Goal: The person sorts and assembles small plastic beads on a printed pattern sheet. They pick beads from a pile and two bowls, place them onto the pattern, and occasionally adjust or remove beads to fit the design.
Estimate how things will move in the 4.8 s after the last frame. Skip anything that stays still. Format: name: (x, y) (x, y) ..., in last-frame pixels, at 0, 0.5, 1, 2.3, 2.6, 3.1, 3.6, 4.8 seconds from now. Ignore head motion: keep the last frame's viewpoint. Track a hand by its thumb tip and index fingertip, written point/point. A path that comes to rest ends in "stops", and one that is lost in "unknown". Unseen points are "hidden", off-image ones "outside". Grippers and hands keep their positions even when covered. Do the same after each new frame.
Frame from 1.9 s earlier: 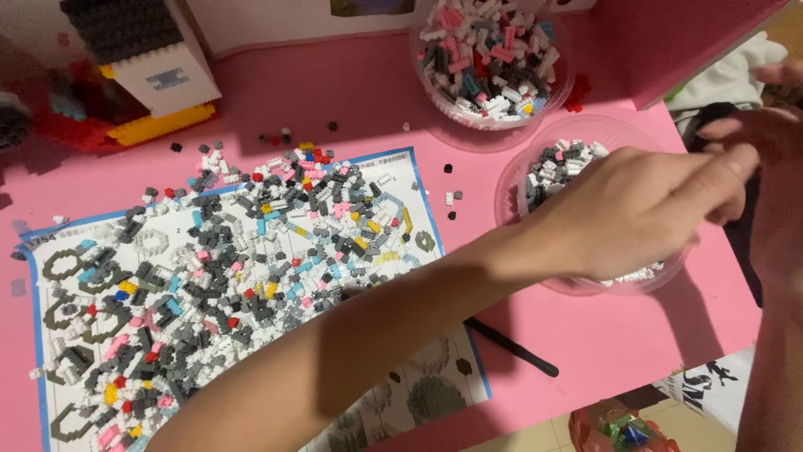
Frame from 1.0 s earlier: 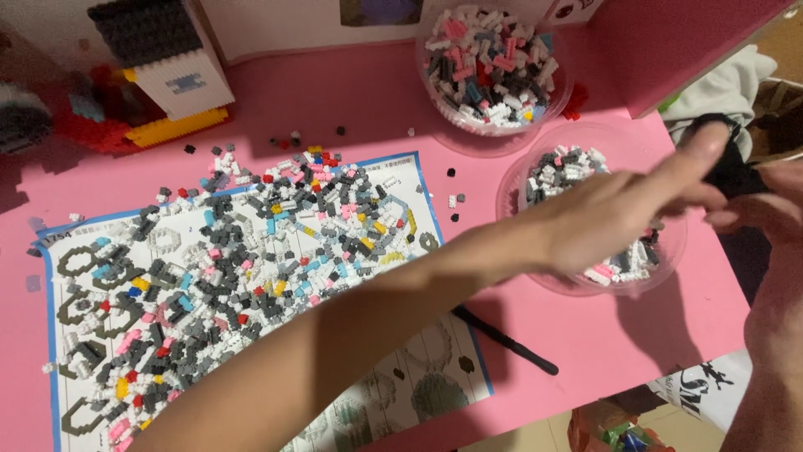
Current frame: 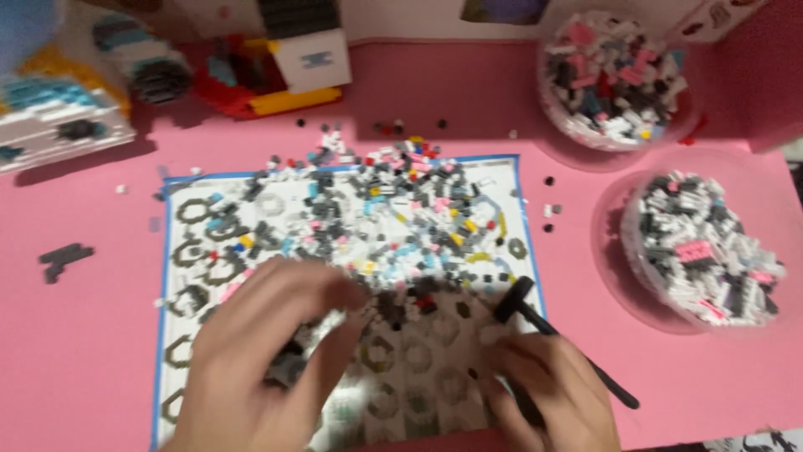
left hand: (357, 313)/(361, 306) (300, 404)/(187, 351) (271, 356)/(253, 325) (232, 300)/(257, 288) (315, 300)/(293, 347) (372, 242)/(370, 238) (394, 227)/(395, 234) (309, 285)/(296, 326)
right hand: (485, 375)/(494, 351) (502, 321)/(537, 280) (339, 376)/(347, 350) (507, 322)/(500, 333) (439, 355)/(441, 333) (523, 318)/(514, 326) (466, 286)/(466, 272) (443, 286)/(448, 275)

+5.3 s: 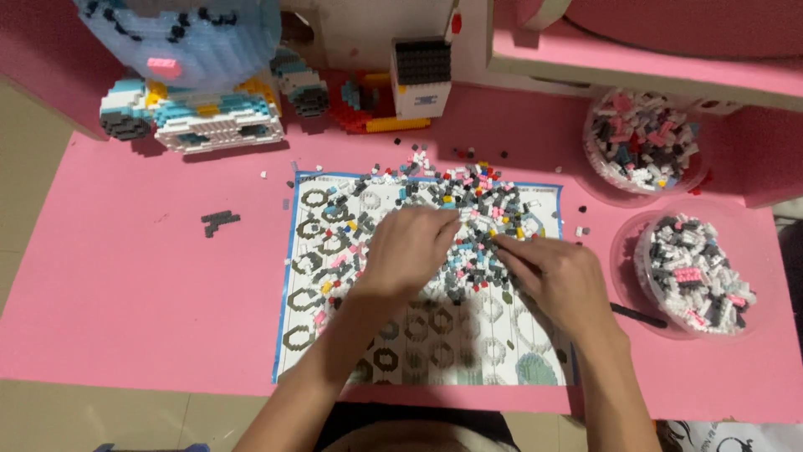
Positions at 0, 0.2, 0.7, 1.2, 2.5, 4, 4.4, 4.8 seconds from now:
handful of white, pink and grey mini bricks: hidden hidden hidden hidden hidden hidden (483, 296) (519, 321)
left hand: (452, 234)/(453, 232) (450, 230)/(442, 239) (449, 204)/(452, 206) (361, 185)/(360, 198) (404, 309)/(419, 291) (422, 331)/(422, 317) (397, 290)/(404, 299) (342, 297)/(351, 306)
right hand: (502, 256)/(495, 243) (501, 251)/(496, 243) (555, 228)/(554, 232) (458, 218)/(460, 219) (475, 333)/(474, 309) (450, 335)/(448, 322) (492, 297)/(484, 297) (531, 294)/(534, 327)

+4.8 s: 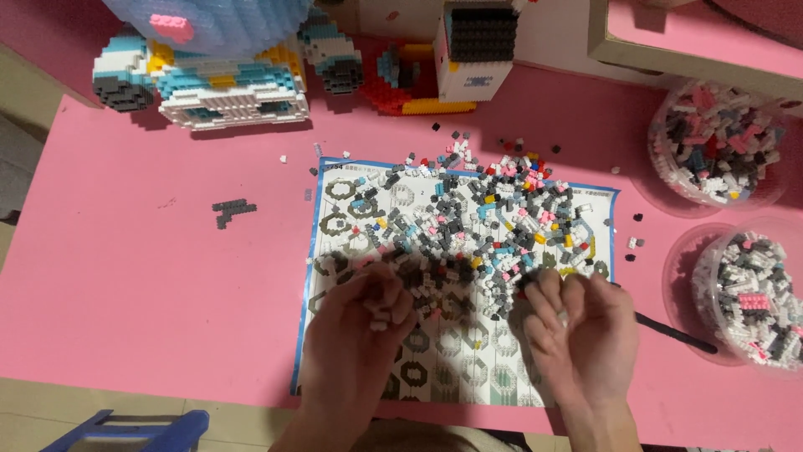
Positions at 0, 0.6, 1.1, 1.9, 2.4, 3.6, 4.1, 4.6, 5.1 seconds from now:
handful of white, pink and grey mini bricks: (561, 318) (550, 308) (540, 300) hidden hidden hidden hidden hidden hidden
left hand: (370, 278)/(381, 290) (420, 344)/(416, 330) (401, 299)/(389, 302) (418, 311)/(422, 298) (392, 304)/(392, 300) (326, 331)/(321, 310) (343, 323)/(342, 308) (345, 310)/(341, 291) (321, 275)/(318, 263)
right hand: (577, 289)/(578, 325) (466, 291)/(473, 272) (528, 294)/(552, 316) (457, 309)/(439, 294) (453, 309)/(454, 298) (351, 320)/(356, 296) (357, 306)/(370, 277) (362, 294)/(387, 288) (401, 252)/(401, 256)

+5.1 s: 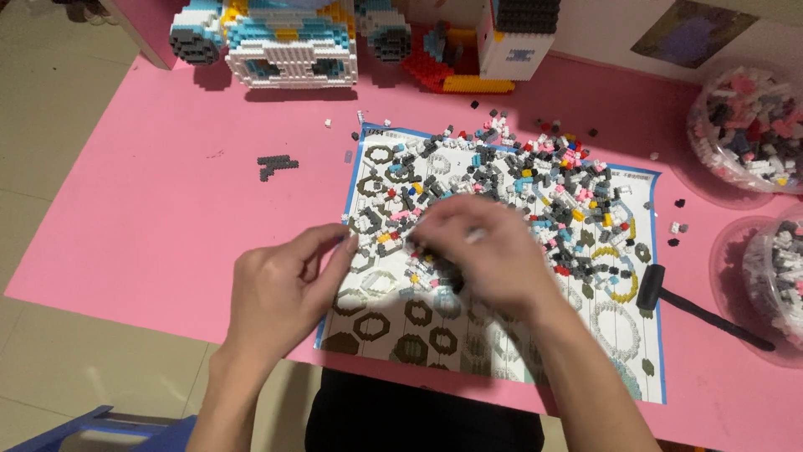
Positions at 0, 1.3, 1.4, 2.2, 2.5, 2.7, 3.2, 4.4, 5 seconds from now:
handful of white and blue mini bricks: hidden hidden hidden hidden (363, 200) (298, 207) hidden hidden (331, 193)
handful of white, pink and grey mini bricks: hidden hidden hidden (544, 187) (564, 182) (578, 178) (617, 167) (593, 213) (586, 206)
left hand: (351, 245)/(349, 237) (366, 226)/(361, 224) (363, 221)/(363, 224) (429, 190)/(437, 195) (356, 189)/(359, 183) (293, 193)/(315, 189) (364, 214)/(362, 190) (351, 214)/(358, 200) (379, 198)/(379, 186)
right hand: (426, 231)/(425, 237) (410, 208)/(417, 207) (406, 210)/(421, 216) (573, 141)/(560, 158) (547, 99)/(553, 106) (526, 113)/(536, 117) (631, 125)/(627, 143) (599, 158)/(593, 191) (509, 212)/(510, 208)

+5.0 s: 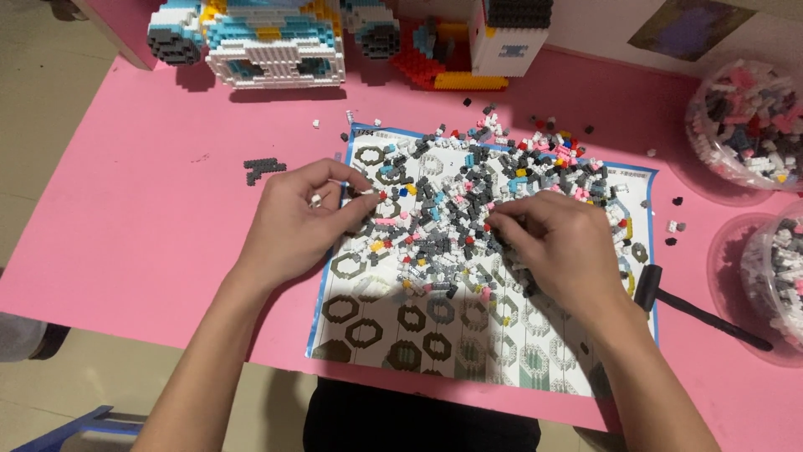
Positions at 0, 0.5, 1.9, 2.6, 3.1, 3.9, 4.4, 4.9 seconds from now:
handful of white and blue mini bricks: (316, 200) (310, 174) hidden hidden hidden hidden (430, 172) (451, 188)
handful of white, pink and grey mini bricks: (577, 210) (570, 204) (592, 178) (622, 178) (643, 177) hidden hidden hidden
left hand: (366, 204)/(366, 190) (304, 154)/(308, 162) (470, 202)/(466, 198) (458, 172)/(474, 172) (467, 162)/(455, 158) (485, 167)/(482, 166) (444, 128)/(440, 151) (483, 139)/(474, 171)
right hand: (500, 214)/(501, 210) (560, 145)/(562, 197) (597, 146)/(594, 164) (483, 191)/(483, 189) (650, 132)/(655, 153) (610, 215)/(618, 203) (605, 223)/(610, 198) (602, 217)/(604, 197)

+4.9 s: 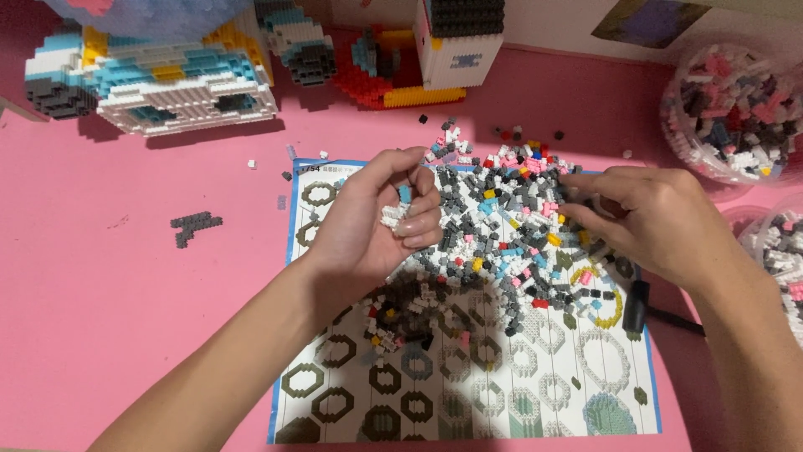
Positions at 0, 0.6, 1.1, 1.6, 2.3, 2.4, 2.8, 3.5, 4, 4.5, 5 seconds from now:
handful of white and blue mini bricks: (397, 211) (398, 210) (417, 221) (421, 230) hidden hidden hidden hidden hidden hidden hidden
handful of white, pink and grey mini bricks: hidden hidden (632, 185) hidden hidden hidden hidden (617, 177) (599, 179) (739, 195) outside
left hand: (424, 154)/(419, 190) (427, 153)/(424, 190) (433, 166)/(456, 185) (442, 179)/(445, 214) (485, 146)/(499, 187) (525, 112)/(542, 122) (531, 165)/(522, 158) (541, 174)/(530, 168) (527, 172)/(535, 162) outside/(789, 163) outside
right hand: (566, 214)/(566, 191) (567, 223)/(562, 195) (558, 208)/(557, 186) (578, 164)/(576, 154) (558, 193)/(562, 200) (573, 178)/(557, 187) (569, 179)/(583, 162) (632, 121)/(619, 166) (547, 145)/(530, 152) outside outside

